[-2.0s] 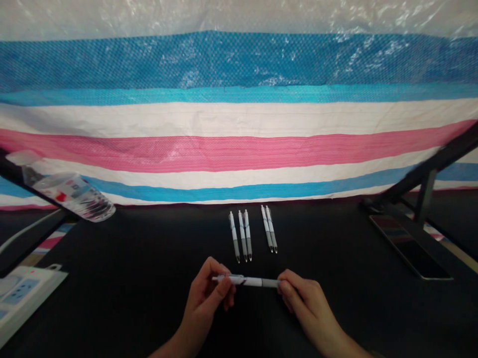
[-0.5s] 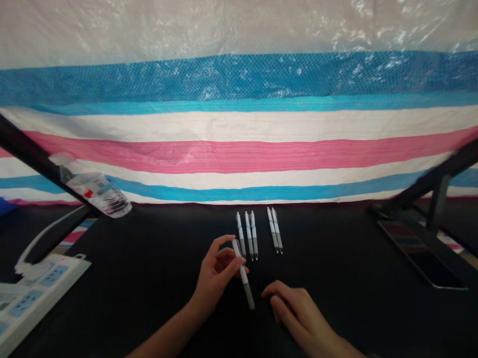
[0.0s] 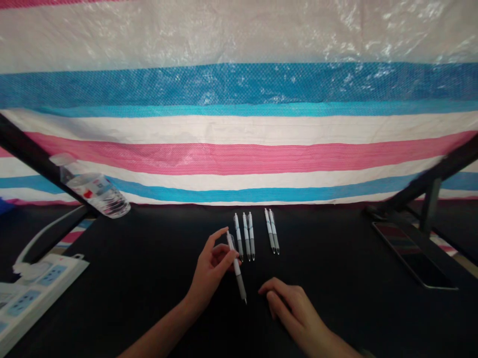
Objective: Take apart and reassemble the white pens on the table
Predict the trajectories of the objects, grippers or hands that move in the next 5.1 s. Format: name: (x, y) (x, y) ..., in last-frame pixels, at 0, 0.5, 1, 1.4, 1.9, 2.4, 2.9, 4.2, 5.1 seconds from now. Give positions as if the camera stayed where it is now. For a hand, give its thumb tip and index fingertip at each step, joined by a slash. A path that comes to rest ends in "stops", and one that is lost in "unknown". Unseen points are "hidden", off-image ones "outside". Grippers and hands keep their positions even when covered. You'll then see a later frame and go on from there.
white pen with grey grip: (237, 267) (236, 237) stops
white pen with grey grip: (270, 231) (270, 231) (270, 231) (269, 245) (291, 268) (262, 270) (257, 279) (254, 278) (248, 267)
left hand: (237, 250)/(228, 231) (236, 230)/(229, 211) (237, 255)/(236, 229) (244, 273)/(250, 261) (241, 273)/(246, 262) (241, 267)/(241, 273) (236, 271)/(236, 276) (228, 270)/(231, 278) (217, 261)/(221, 267)
right hand: (266, 293)/(260, 304) (270, 285)/(263, 292) (275, 266)/(260, 254) (267, 282)/(260, 284) (313, 280)/(311, 278) (287, 274)/(281, 274) (274, 285)/(269, 298) (282, 271)/(284, 300) (300, 268)/(303, 270)

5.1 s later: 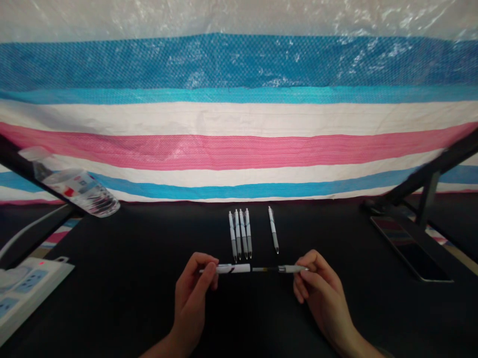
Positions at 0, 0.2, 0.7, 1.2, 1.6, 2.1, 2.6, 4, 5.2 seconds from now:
white pen with grey grip: (245, 268) (245, 269) (250, 277) (248, 276) (247, 279) (249, 284) (236, 272) (230, 261) (227, 236)
left hand: (212, 262)/(216, 268) (212, 263)/(216, 269) (223, 266)/(225, 272) (220, 269)/(224, 275) (219, 268)/(223, 275) (222, 275)/(228, 274) (232, 264)/(231, 251) (229, 248)/(221, 228) (226, 239)/(227, 226)
right hand: (300, 267)/(302, 269) (300, 268)/(303, 270) (279, 283)/(276, 282) (278, 284)/(272, 279) (276, 286)/(272, 287) (275, 286)/(285, 322) (263, 297)/(256, 301) (266, 289)/(257, 291) (272, 245)/(279, 251)

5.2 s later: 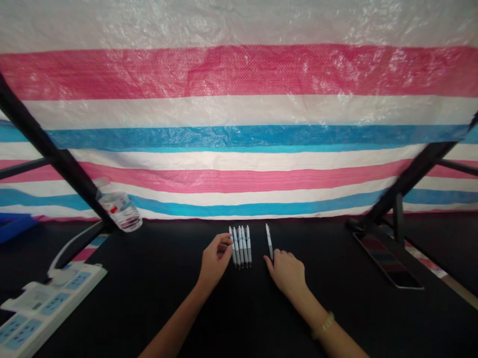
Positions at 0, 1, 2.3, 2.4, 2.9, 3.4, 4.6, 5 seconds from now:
white pen with grey grip: (270, 244) (245, 267) (242, 267) (241, 265) (242, 263) (242, 263) stops
left hand: (232, 248)/(232, 238) (233, 264)/(235, 272) (225, 261)/(232, 268) (225, 259)/(232, 266) (227, 258)/(233, 264) (227, 257)/(233, 264) (233, 262)/(235, 269) (231, 261)/(234, 267)
right hand: (269, 257)/(275, 263) (266, 261)/(268, 292) (263, 264)/(263, 286) (263, 263)/(263, 281) (265, 259)/(265, 279) (263, 261)/(265, 277) (262, 269)/(261, 276) (260, 272)/(260, 273)

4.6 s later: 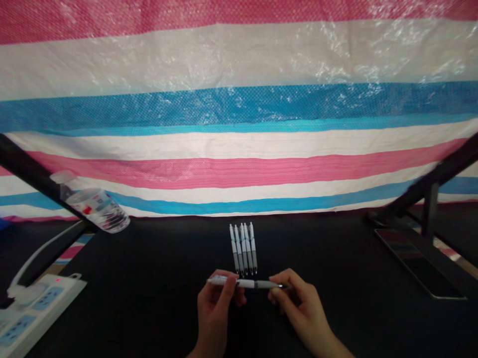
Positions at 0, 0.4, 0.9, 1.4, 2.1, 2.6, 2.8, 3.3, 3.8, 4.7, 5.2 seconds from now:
white pen with grey grip: (246, 283) (244, 283) (244, 284) (242, 283) (234, 274) (236, 278) (233, 276) (232, 273) (228, 260) (230, 251) (238, 252)
left hand: (234, 277)/(238, 282) (232, 275)/(237, 280) (231, 276)/(236, 281) (233, 275)/(237, 282) (234, 263)/(230, 248) (237, 263)/(228, 244) (233, 260)/(224, 242) (232, 259)/(223, 242) (227, 250)/(216, 229) (224, 260)/(235, 248) (234, 263)/(242, 251)
right hand: (272, 285)/(269, 290) (269, 288)/(269, 286) (271, 285)/(269, 297) (269, 289)/(270, 306) (256, 307)/(256, 316) (258, 304)/(255, 315) (258, 303)/(256, 316) (258, 303)/(255, 316) (257, 301)/(254, 313) (272, 277)/(266, 276) (273, 274)/(265, 264)

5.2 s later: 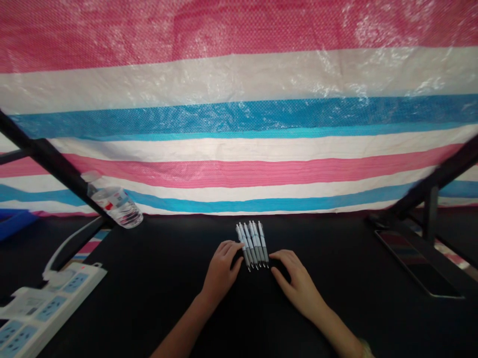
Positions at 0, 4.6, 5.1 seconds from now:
white pen with grey grip: (249, 246) (263, 237) (263, 237)
white pen with grey grip: (246, 247) (259, 238) (259, 238)
white pen with grey grip: (243, 248) (253, 241) (253, 241)
white pen with grey grip: (255, 245) (267, 237) (267, 237)
white pen with grey grip: (258, 245) (271, 237) (271, 237)
white pen with grey grip: (263, 244) (276, 237) (276, 237)

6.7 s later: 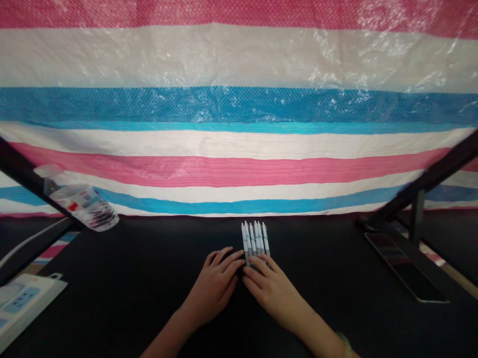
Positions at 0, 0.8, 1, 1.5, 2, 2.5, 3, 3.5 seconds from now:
white pen with grey grip: (245, 246) (245, 250) (248, 263) (231, 274) (240, 280) (235, 281) stops
left hand: (232, 276)/(247, 263) (230, 268)/(241, 260) (232, 263)/(233, 246) (231, 262)/(236, 250) (244, 276)/(246, 270) (239, 269)/(242, 260) stops
right hand: (246, 284)/(243, 280) (244, 285)/(243, 287) (252, 296)/(242, 291) (247, 305)/(243, 297) (244, 311)/(247, 346) (243, 304)/(233, 316) (243, 308)/(233, 311) (242, 308)/(233, 314)

